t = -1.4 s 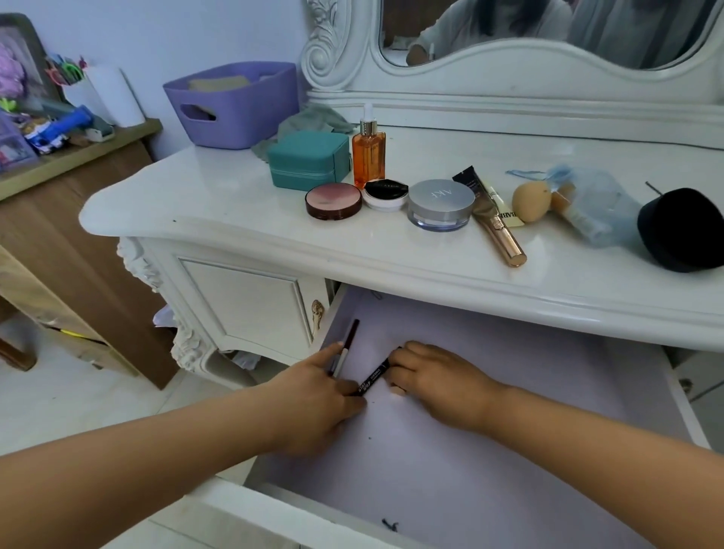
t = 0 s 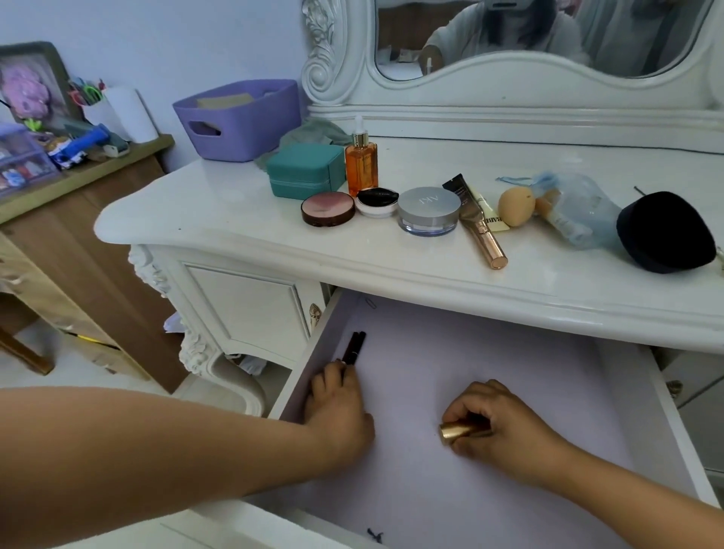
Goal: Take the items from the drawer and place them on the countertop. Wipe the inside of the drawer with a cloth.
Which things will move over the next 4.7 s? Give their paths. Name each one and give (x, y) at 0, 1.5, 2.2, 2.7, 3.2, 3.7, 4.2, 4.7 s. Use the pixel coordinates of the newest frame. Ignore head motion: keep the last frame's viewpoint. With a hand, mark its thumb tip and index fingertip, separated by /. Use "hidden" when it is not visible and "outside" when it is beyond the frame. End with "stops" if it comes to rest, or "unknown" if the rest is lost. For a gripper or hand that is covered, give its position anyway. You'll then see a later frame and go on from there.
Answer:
bunch of makeup pencils: (352, 353) (408, 388) (462, 217) (483, 203) (460, 208) (436, 216) stops
gold cosmetic tube: (462, 430) (477, 405) (543, 240) (528, 238) stops
left hand: (365, 403)/(350, 358) (382, 411)/(389, 402) (446, 233)/(446, 204) (466, 217)/(470, 184) (457, 215)/(457, 191) (427, 203)/(427, 186) (281, 149)/(280, 156) (275, 164)/(279, 144)
right hand: (449, 444)/(444, 434) (461, 411)/(468, 413) (527, 232)/(534, 224) (513, 231)/(528, 217) (518, 233)/(533, 210) (472, 204)/(484, 187) (325, 154)/(327, 161) (285, 134)/(286, 141)

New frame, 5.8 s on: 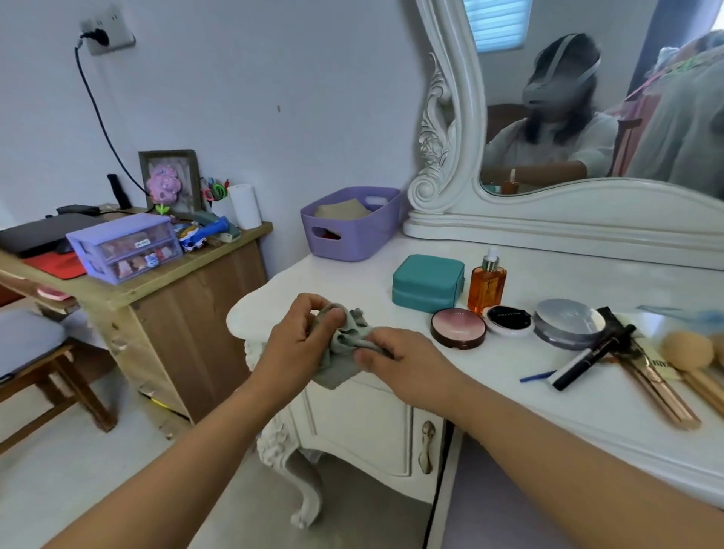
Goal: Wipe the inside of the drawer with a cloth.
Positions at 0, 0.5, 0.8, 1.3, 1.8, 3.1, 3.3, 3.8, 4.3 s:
green cloth: (339, 345) (670, 525) outside outside outside outside outside outside outside
left hand: (339, 305)/(338, 310) (590, 478)/(618, 464) outside outside/(521, 518) outside/(469, 547) outside outside/(474, 526) outside/(482, 528) outside
right hand: (352, 348)/(365, 366) (661, 473)/(656, 473) outside outside outside outside/(459, 488) outside outside outside

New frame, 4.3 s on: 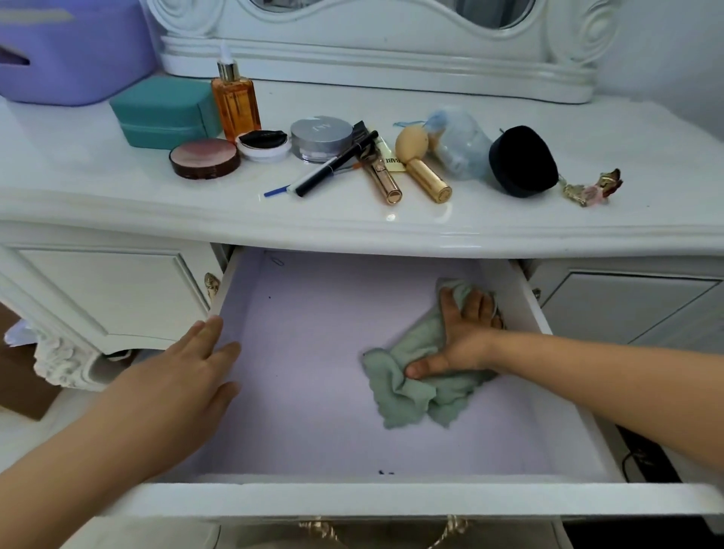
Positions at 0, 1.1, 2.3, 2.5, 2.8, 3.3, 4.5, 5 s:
green cloth: (428, 360) (427, 350) (393, 361) (364, 375) (338, 394) (303, 317) (288, 437) (266, 449)
left hand: (201, 430)/(213, 377) (231, 371)/(208, 357) (220, 390)/(201, 377) (238, 358)/(226, 336) (241, 354)/(233, 327) (220, 354)/(221, 325) (223, 371)/(227, 315) (222, 371)/(227, 317)
right hand: (401, 374)/(443, 284) (402, 300)/(446, 270) (350, 309)/(369, 271) (313, 328)/(331, 284) (305, 433)/(293, 331) (273, 313)/(299, 261) (264, 461)/(230, 426) (244, 460)/(217, 434)

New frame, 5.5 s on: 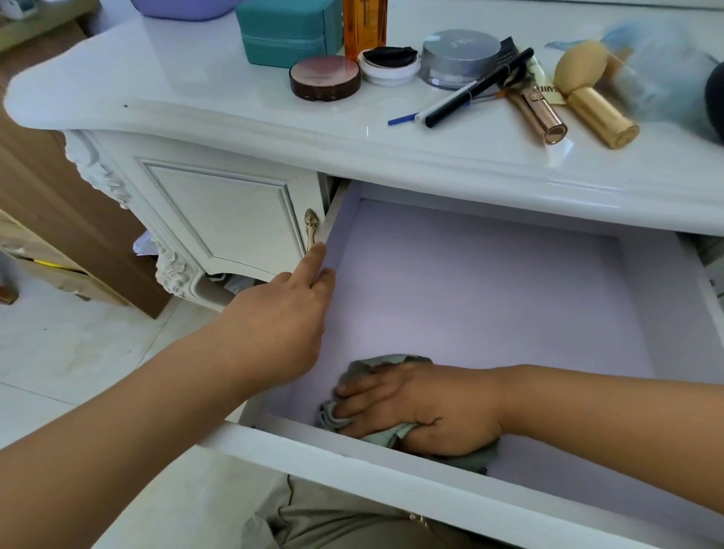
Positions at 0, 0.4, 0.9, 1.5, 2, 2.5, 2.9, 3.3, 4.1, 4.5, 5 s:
green cloth: (390, 413) (481, 430) (579, 445) (610, 322) (601, 310) (636, 450) (614, 486) (488, 423) (553, 403) (471, 418) (457, 424)
left hand: (323, 308)/(338, 259) (289, 346)/(302, 290) (348, 333)/(340, 288) (428, 420)/(453, 385) (458, 389)/(459, 377) (430, 422)/(436, 399) (442, 403)/(482, 379) (434, 382)/(474, 359) (434, 379)/(471, 352) (422, 374)/(442, 358) (409, 366)/(427, 360)
right hand: (396, 428)/(340, 422) (505, 462)/(437, 450) (623, 465)/(545, 472) (636, 337)/(575, 278) (578, 316)/(586, 263) (654, 478)/(655, 467) (639, 504)/(601, 486) (500, 414)/(470, 395) (616, 460)/(534, 378) (496, 452)/(429, 377) (506, 449)/(425, 421)

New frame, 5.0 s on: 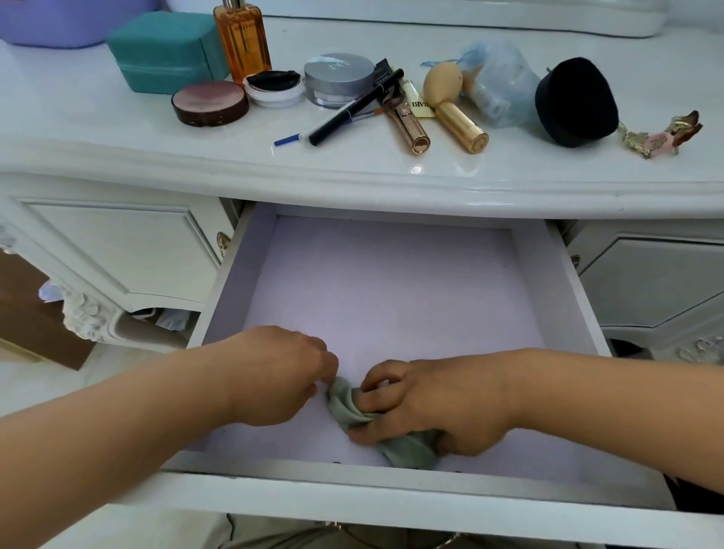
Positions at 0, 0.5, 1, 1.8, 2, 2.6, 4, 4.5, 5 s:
green cloth: (379, 421) (438, 456) (496, 382) outside (701, 401) outside (354, 404) (358, 434) (436, 440)
left hand: (327, 374)/(347, 365) (330, 372)/(353, 361) (332, 372)/(357, 360) (511, 392)/(515, 379) (586, 394)/(618, 367) (544, 390)/(573, 361) (301, 374)/(328, 366) (301, 380)/(327, 368) (356, 454)/(376, 416)
right hand: (425, 435)/(348, 424) (445, 442)/(423, 447) (508, 378)/(481, 385) outside/(692, 320) (719, 384)/(680, 326) outside (389, 414)/(319, 369) (402, 407)/(334, 442) (476, 457)/(394, 445)

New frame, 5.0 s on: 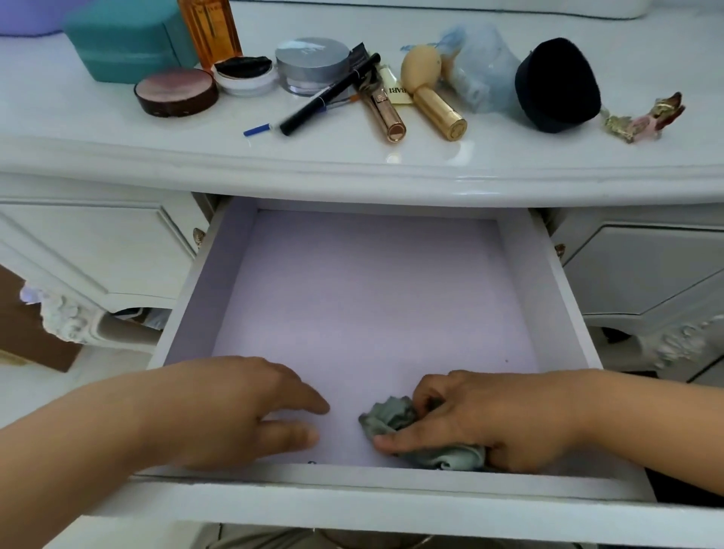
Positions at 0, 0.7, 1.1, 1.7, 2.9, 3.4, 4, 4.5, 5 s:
green cloth: (419, 436) (484, 421) (494, 356) (492, 410) (252, 383) (253, 393) (402, 401) (451, 394) (511, 437)
left hand: (330, 456)/(355, 414) (303, 441)/(335, 440) (278, 432)/(310, 418) (286, 407)/(307, 405) (107, 440)/(99, 481) (131, 435)/(145, 447) (187, 423)/(166, 467) (419, 408)/(381, 411) (403, 399)/(394, 399)
right hand: (459, 451)/(375, 443) (494, 417)/(457, 428) (500, 355)/(484, 351) (531, 403)/(434, 364) (232, 426)/(197, 362) (272, 432)/(212, 441) (435, 439)/(380, 438) (480, 410)/(424, 411) (526, 418)/(506, 432)

